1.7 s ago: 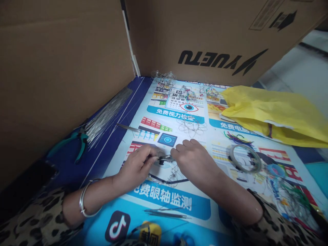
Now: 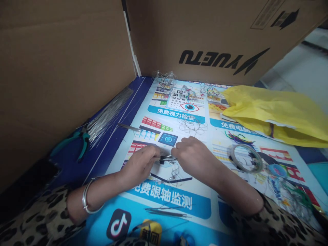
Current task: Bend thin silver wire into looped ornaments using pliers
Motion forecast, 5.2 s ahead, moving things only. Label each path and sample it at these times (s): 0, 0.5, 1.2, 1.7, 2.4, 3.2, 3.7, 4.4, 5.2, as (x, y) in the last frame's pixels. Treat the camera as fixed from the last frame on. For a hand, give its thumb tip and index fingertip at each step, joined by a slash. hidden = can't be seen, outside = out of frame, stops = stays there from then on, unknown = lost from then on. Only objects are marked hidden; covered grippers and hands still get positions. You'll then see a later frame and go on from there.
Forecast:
small dark metal pliers: (169, 158) (168, 158) (169, 158) (169, 158) (170, 159) (170, 159) (190, 145) (169, 160) (168, 159)
left hand: (157, 157)/(160, 160) (157, 157)/(161, 160) (156, 157)/(161, 162) (156, 158)/(160, 163) (155, 159)/(162, 163) (155, 159)/(161, 164) (155, 157)/(155, 158) stops
right hand: (179, 154)/(179, 160) (179, 154)/(179, 160) (180, 155)/(179, 160) (178, 154)/(179, 160) (181, 156)/(181, 162) (180, 156)/(181, 162) (183, 152)/(184, 151) (174, 165)/(180, 163) (171, 163)/(178, 163)

